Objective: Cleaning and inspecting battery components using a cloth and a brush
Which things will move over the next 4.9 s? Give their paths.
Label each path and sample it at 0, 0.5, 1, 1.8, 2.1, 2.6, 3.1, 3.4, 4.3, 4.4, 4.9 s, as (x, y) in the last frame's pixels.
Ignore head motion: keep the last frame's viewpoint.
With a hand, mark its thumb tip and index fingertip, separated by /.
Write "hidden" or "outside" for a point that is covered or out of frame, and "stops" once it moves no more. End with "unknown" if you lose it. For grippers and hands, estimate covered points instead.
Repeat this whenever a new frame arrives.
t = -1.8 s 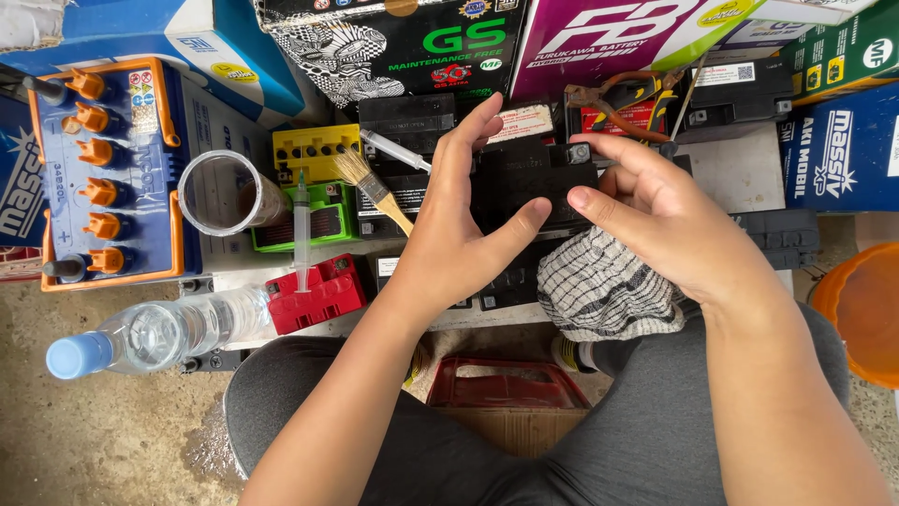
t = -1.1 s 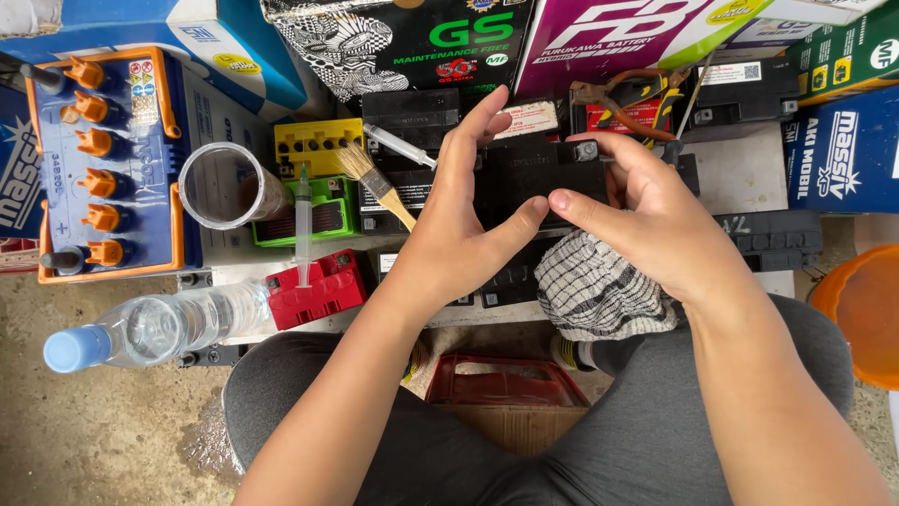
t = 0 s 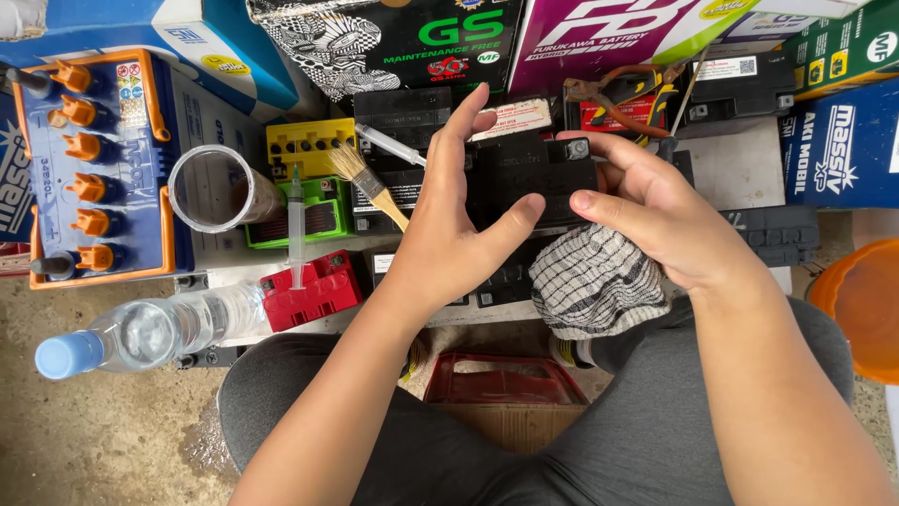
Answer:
black battery with three open filler holes: (531, 186) (531, 186) (531, 186) (500, 180) (500, 183) (530, 187) (531, 160) (531, 160) (573, 178) stops
left hand: (530, 204)/(481, 92) (542, 213)/(483, 92) (553, 220)/(483, 96) (511, 238)/(464, 110) (511, 240)/(464, 119) (534, 248)/(495, 140) (441, 59)/(479, 96) (428, 59)/(472, 85) (414, 144)/(458, 104) (417, 139)/(461, 105) (494, 88)/(456, 158)
right hand: (573, 199)/(553, 139) (574, 203)/(552, 137) (610, 184)/(590, 106) (666, 138)/(668, 102) (657, 130)/(659, 98) (667, 109)/(661, 92) (714, 81)/(673, 92) (678, 103)/(644, 101) (595, 249)/(587, 150) stops

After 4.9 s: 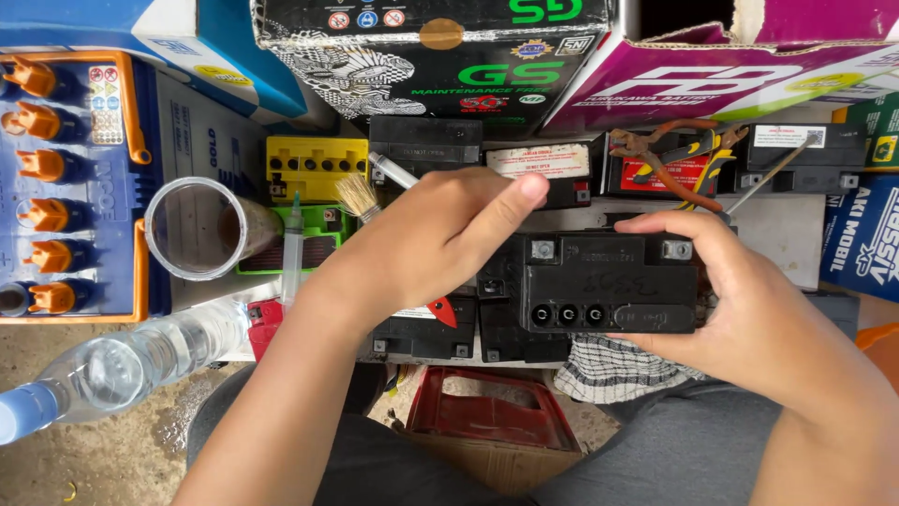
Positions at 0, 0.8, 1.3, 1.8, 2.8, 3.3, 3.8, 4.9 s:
black and white checkered cloth: (618, 368) (618, 368) (618, 368) (618, 368) (643, 408) (629, 386) (624, 383) (616, 382)
screwdriver with black and orange handle: (737, 202) (737, 202) (737, 202) (737, 202) (733, 204) (799, 204) (783, 205) (828, 216)
left hand: (538, 184)/(479, 244) (640, 191)/(560, 211) (651, 195)/(563, 214) (629, 158)/(591, 167) (674, 454)/(699, 460) (650, 417)/(678, 421) (614, 378)/(660, 383) (587, 389)/(642, 362)
right hand: (618, 341)/(628, 228) (616, 343)/(619, 237) (613, 339)/(629, 231) (695, 357)/(712, 190) (677, 239)/(737, 207) (785, 254)/(836, 212) (767, 254)/(820, 195) (785, 223)/(811, 194)

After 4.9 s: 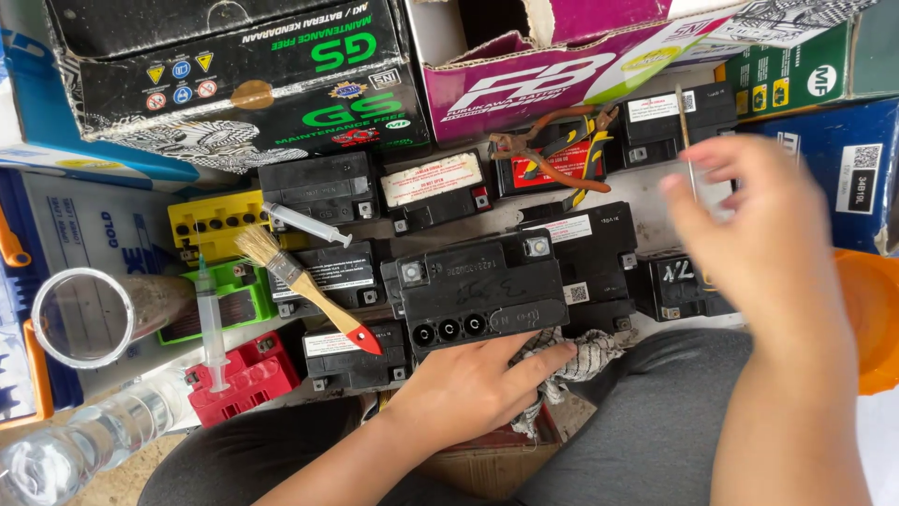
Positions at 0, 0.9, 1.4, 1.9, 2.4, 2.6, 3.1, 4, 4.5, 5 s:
black plastic battery cap strip: (545, 209) (545, 209) (545, 209) (545, 209) (545, 209) (545, 209) (572, 202) (568, 203) (583, 201) (584, 201)
right hand: (669, 186)/(689, 153) (608, 188)/(622, 219) (587, 193)/(586, 199) (550, 212)/(559, 204) (569, 202)/(599, 190) (577, 206)/(603, 186) (572, 197)/(581, 199) (580, 198)/(599, 197) (585, 198)/(613, 198) (575, 203)/(615, 198)

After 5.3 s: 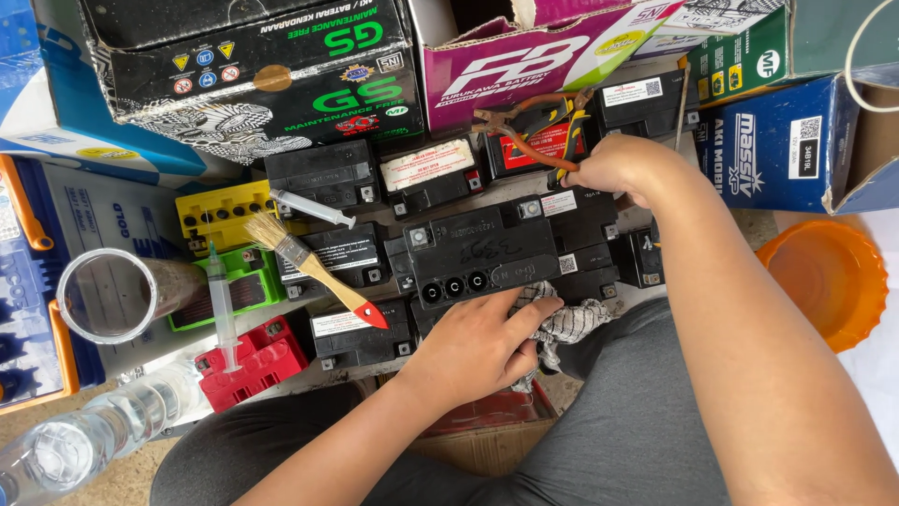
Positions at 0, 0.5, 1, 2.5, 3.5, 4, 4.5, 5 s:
black and white checkered cloth: (562, 322) (564, 327) (594, 390) (481, 314) (503, 262) (473, 293) (470, 295) (485, 291)
black plastic battery cap strip: (571, 179) (580, 176) (657, 195) (417, 233) (418, 228) (431, 257) (422, 266) (412, 248)
left hand: (526, 340)/(551, 304) (531, 338)/(554, 310) (553, 368)/(569, 356) (415, 277)/(400, 217) (423, 270)/(406, 210) (432, 287)/(424, 228) (441, 297)/(421, 231) (427, 285)/(403, 218)
right hand: (555, 181)/(593, 169) (577, 166)/(605, 165) (693, 198)/(681, 189) (480, 268)/(462, 238) (523, 230)/(495, 195) (452, 264)/(448, 231) (453, 262)/(460, 226) (481, 252)/(486, 219)

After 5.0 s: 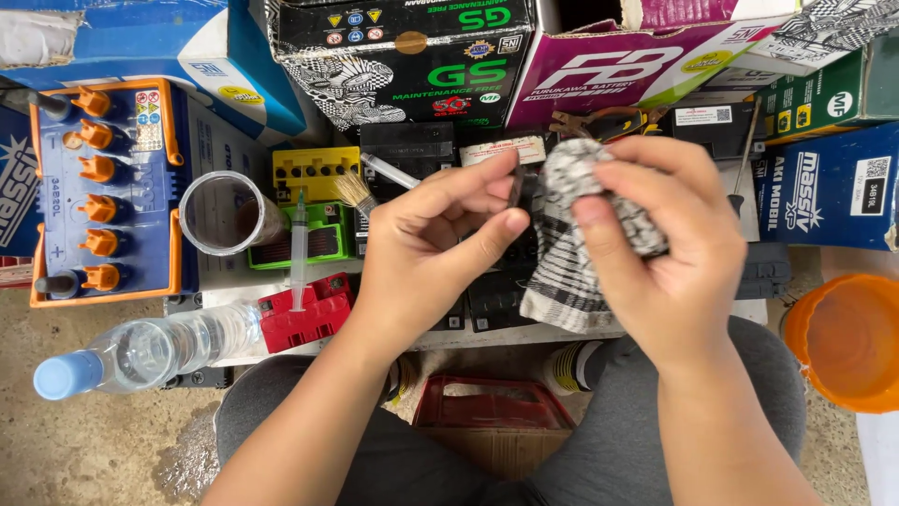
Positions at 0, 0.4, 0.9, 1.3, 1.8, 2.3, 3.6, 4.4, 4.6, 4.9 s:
black and white checkered cloth: (579, 236) (563, 251) (562, 251) (580, 234) (558, 245) (569, 240) (691, 253) (638, 281) stops
black plastic battery cap strip: (518, 190) (531, 210) (527, 201) (526, 188) (497, 191) (497, 180) (528, 216) (547, 239) stops
left hand: (521, 229)/(513, 164) (537, 241)/(533, 186) (530, 233)/(527, 175) (515, 217)/(504, 134) (500, 217)/(490, 176) (501, 209)/(485, 176) (533, 227)/(521, 151) (546, 248)/(561, 177) (549, 254)/(560, 179) (527, 234)/(526, 145)
right hand: (583, 198)/(591, 171) (567, 197)/(563, 174) (552, 206)/(559, 174) (597, 172)/(591, 155) (542, 218)/(557, 172) (578, 209)/(585, 179) (706, 186)/(682, 154) (574, 258)/(565, 220) (573, 256)/(565, 225) (571, 254)/(568, 229)

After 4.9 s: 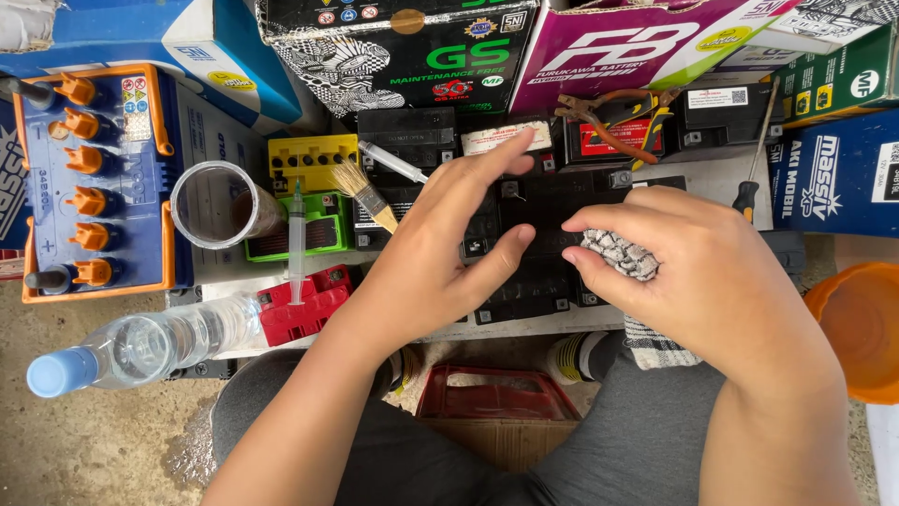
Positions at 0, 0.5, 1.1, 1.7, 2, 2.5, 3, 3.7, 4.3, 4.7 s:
black and white checkered cloth: (639, 281) (636, 280) (640, 283) (665, 322) (667, 325) (668, 327) (660, 323) (651, 319) (660, 323) (661, 325)
left hand: (528, 234)/(527, 140) (520, 234)/(518, 146) (534, 235)/(529, 156) (551, 244)/(527, 149) (538, 236)/(519, 143) (539, 238)/(520, 142) (546, 237)/(532, 150) (530, 235)/(530, 139) (502, 199)/(524, 168) (516, 206)/(527, 199)
right hand: (575, 253)/(572, 227) (573, 253)/(567, 226) (576, 256)/(569, 223) (574, 247)/(615, 156) (574, 245)/(612, 165) (574, 235)/(594, 169) (569, 238)/(599, 163) (553, 236)/(625, 160) (560, 238)/(603, 159) (564, 241)/(609, 158)

